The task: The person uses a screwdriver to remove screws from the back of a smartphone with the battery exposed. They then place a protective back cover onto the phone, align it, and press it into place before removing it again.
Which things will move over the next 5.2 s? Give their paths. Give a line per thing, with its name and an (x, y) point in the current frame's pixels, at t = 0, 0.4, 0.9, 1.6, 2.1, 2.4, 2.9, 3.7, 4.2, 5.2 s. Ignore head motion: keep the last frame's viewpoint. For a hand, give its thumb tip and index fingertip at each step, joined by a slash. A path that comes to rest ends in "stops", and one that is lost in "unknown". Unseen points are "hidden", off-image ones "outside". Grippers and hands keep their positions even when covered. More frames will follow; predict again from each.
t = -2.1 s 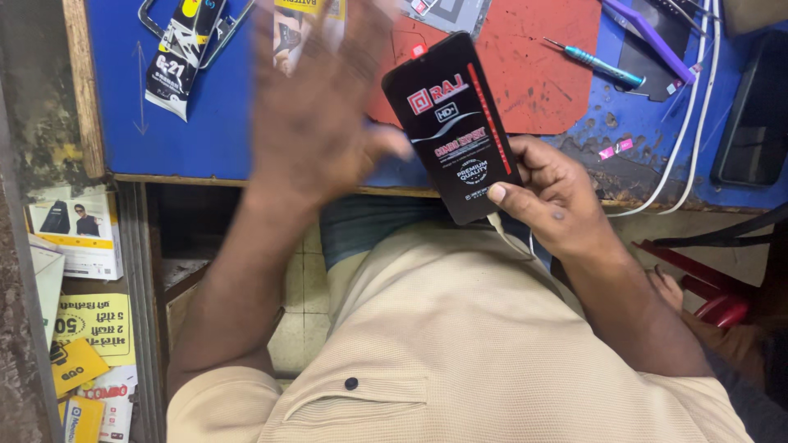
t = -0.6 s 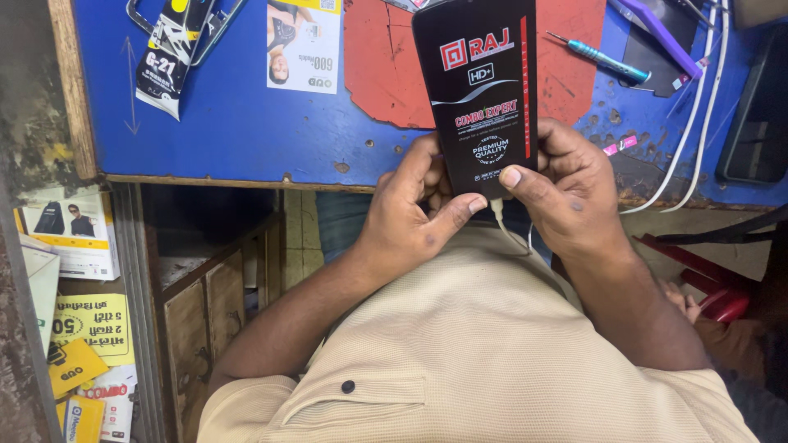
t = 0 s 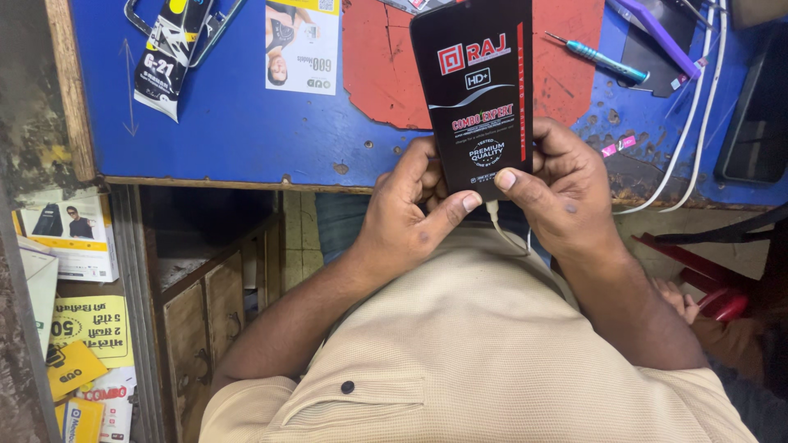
smartphone with printed screen film: (475, 98) (476, 97) (476, 98) (517, 81) (483, 91) (483, 92) (478, 95) (478, 95) (472, 95) (489, 73)
light blue phone frame: (185, 16) (185, 16) (185, 16) (186, 17) (191, 15) (177, 15) (146, 15) (475, 92) (465, 91) (485, 78)
black and white G-21 glue tube: (169, 53) (169, 53) (169, 53) (131, 54) (98, 49) (42, 21) hidden hidden hidden hidden
white charging cable: (502, 233) (500, 231) (499, 230) (569, 210) (557, 209) (557, 209) (557, 209) (557, 209) (557, 209) (569, 210)
left hand: (474, 196)/(462, 151) (472, 193)/(461, 150) (473, 190)/(461, 148) (239, 56)/(231, 32) (196, 23)/(199, 4) (138, 34)/(138, 20) (146, 79)/(171, 60) (389, 109)/(385, 67) (406, 130)/(408, 57) (448, 94)/(454, 47)
right hand: (502, 172)/(500, 133) (503, 171)/(501, 134) (502, 170)/(500, 135) (561, 103)/(562, 87) (516, 106)/(494, 84) (523, 131)/(498, 103) (529, 118)/(543, 78) (507, 152)/(509, 60) (495, 151)/(496, 56) (514, 107)/(517, 46)

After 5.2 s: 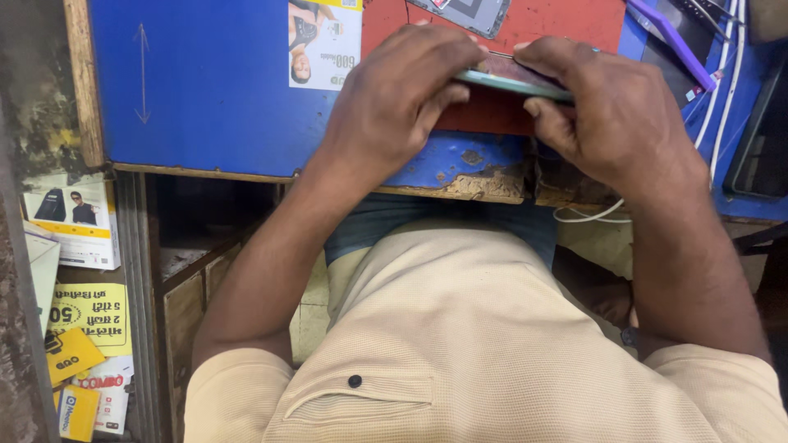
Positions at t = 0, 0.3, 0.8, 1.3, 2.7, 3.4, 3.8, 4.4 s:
smartphone with printed screen film: (507, 76) (500, 53) (491, 45) (521, 81) (436, 140) (487, 130) (492, 126) (495, 126)
light blue phone frame: (507, 82) (500, 56) (491, 48) (516, 76) (435, 146) (493, 141) (497, 136) (498, 137)
white charging cable: (585, 218) (577, 207) (567, 210) (549, 203) hidden (601, 148) (602, 145) (571, 153)
left hand: (465, 95)/(475, 48) (465, 56)/(482, 33) (468, 51)/(482, 25) (489, 81)/(490, 42) (475, 140)/(497, 99) (488, 161)/(545, 107) (495, 159)/(548, 106) (503, 162)/(558, 101)
right hand: (529, 111)/(537, 51) (518, 76)/(536, 56) (516, 75)/(516, 46) (559, 86)/(574, 47) (511, 148)/(502, 142) (553, 168)/(586, 117) (544, 134)/(579, 127) (536, 135)/(562, 120)

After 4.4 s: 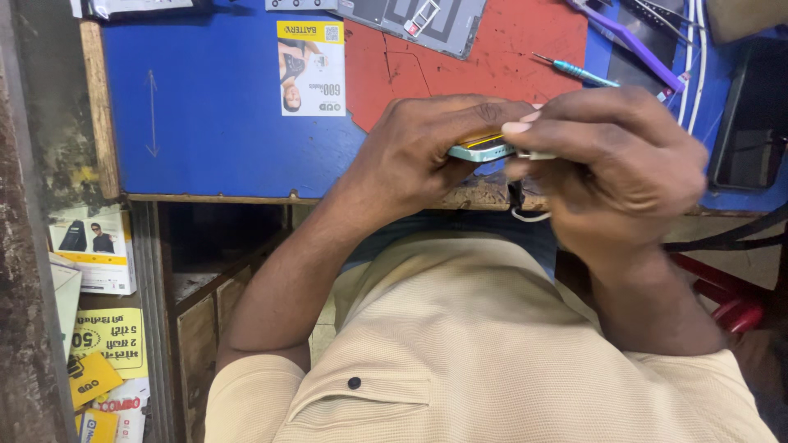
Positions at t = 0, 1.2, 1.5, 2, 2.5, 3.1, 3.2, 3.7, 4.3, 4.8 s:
smartphone with printed screen film: (474, 135) (420, 105) (412, 103) (412, 96) (469, 120) (430, 115) (432, 118) (430, 127) (490, 128) (488, 149)
light blue phone frame: (478, 145) (420, 99) (412, 97) (410, 90) (469, 120) (430, 115) (432, 118) (430, 127) (490, 132) (488, 143)
white charging cable: (539, 156) (521, 106) (510, 108) (521, 100) (594, 162) (547, 225) (547, 225) (544, 229) (557, 223) (542, 234)
left hand: (488, 168)/(530, 109) (454, 129)/(443, 87) (440, 124)/(426, 79) (429, 110)/(421, 62) (513, 141)/(556, 82) (498, 127)/(527, 79) (495, 128)/(527, 80) (486, 122)/(517, 54) (429, 139)/(431, 90) (446, 155)/(452, 124)
right hand: (512, 141)/(533, 126) (474, 105)/(498, 97) (490, 106)/(495, 101) (485, 113)/(499, 94) (578, 169)/(609, 136) (538, 151)/(544, 131) (537, 156)/(542, 136) (494, 173)/(528, 129) (558, 136)/(588, 130) (519, 175)/(534, 137)

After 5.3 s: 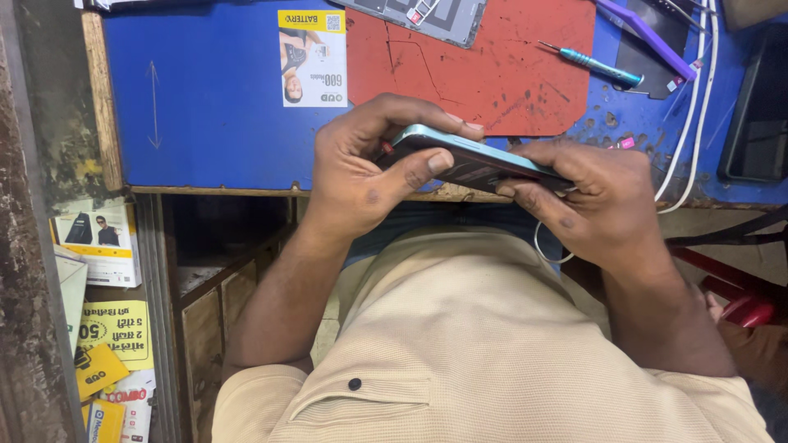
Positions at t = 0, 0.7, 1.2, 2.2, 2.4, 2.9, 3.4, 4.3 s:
smartphone with printed screen film: (475, 165) (460, 164) (452, 156) (444, 171) (445, 174) (445, 172) (448, 170) (438, 127)
light blue phone frame: (478, 155) (465, 154) (454, 151) (447, 167) (447, 169) (447, 167) (451, 165) (438, 127)
white charging cable: (542, 246) (538, 253) (536, 260) (515, 243) (511, 244) (509, 246) (509, 246) (498, 236)
left hand: (449, 157)/(446, 130) (438, 135)/(442, 109) (441, 126)/(433, 73) (465, 189)/(461, 162) (464, 191)/(462, 155) (465, 191)/(463, 160) (468, 191)/(470, 159) (425, 92)/(430, 35)
right hand: (507, 185)/(512, 156) (493, 191)/(494, 148) (490, 189)/(517, 138) (505, 178)/(501, 174) (502, 184)/(506, 180) (507, 186)/(508, 182) (508, 184)/(511, 179) (488, 186)/(479, 158)

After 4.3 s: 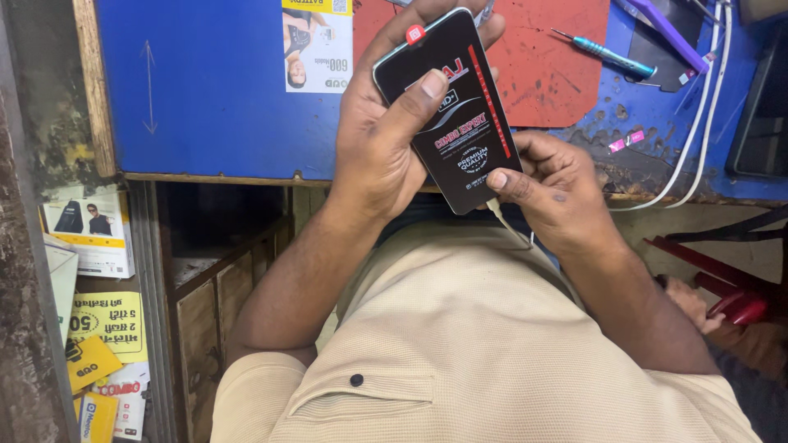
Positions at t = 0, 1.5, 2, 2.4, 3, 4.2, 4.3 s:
smartphone with printed screen film: (448, 113) (481, 136) (518, 139) (555, 76) (563, 42) (573, 41) (568, 36)
light blue phone frame: (448, 113) (481, 134) (519, 137) (555, 76) (563, 42) (573, 41) (568, 36)
white charging cable: (507, 226) (644, 167) (565, 225) (547, 202) (547, 180) (565, 180) (568, 175)
small SIM card tray: hidden hidden hidden hidden outside (467, 22) (467, 28)
left hand: (441, 72)/(446, 13) (453, 128)/(462, 110) (513, 101)/(512, 89) outside outside (455, 31)/(461, 21) (454, 42)/(463, 29)
right hand: (497, 176)/(487, 147) (515, 192)/(511, 158) (533, 178)/(544, 122) (563, 123)/(595, 71) (571, 96)/(604, 37) (584, 86)/(617, 21) (585, 87)/(622, 7)

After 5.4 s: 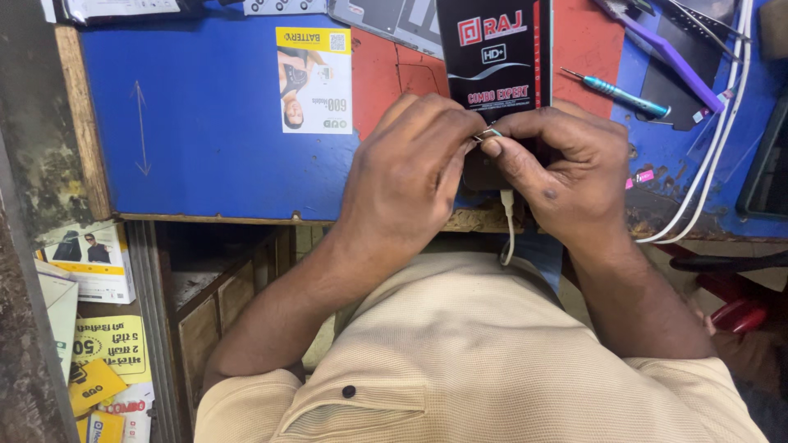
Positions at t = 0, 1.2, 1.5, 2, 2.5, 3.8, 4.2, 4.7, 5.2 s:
smartphone with printed screen film: (496, 74) (509, 116) (507, 116) (505, 117) (505, 122) (490, 153) (491, 159) (466, 153) (459, 145)
light blue phone frame: (496, 74) (507, 117) (506, 116) (505, 115) (505, 119) (484, 156) (484, 161) (465, 150) (458, 142)
white charging cable: (510, 224) (512, 248) (510, 245) (504, 235) (501, 237) (517, 267) (522, 273) (492, 250) (501, 243)
small SIM card tray: (486, 135) (413, 93) (413, 93) (414, 102) (420, 107) hidden hidden hidden hidden
left hand: (464, 150)/(477, 123) (425, 95)/(422, 86) (425, 93)/(420, 84) (428, 99)/(426, 85) (433, 106)/(423, 89) (464, 156)/(455, 77) (471, 146)/(462, 80) (454, 137)/(449, 105) (435, 126)/(430, 97)
right hand: (490, 143)/(500, 132) (510, 169)/(557, 66) (510, 173)/(564, 70) (504, 171)/(568, 75) (501, 172)/(569, 78) (526, 190)/(510, 93) (529, 190)/(500, 107) (479, 197)/(515, 99) (494, 199)/(501, 160)

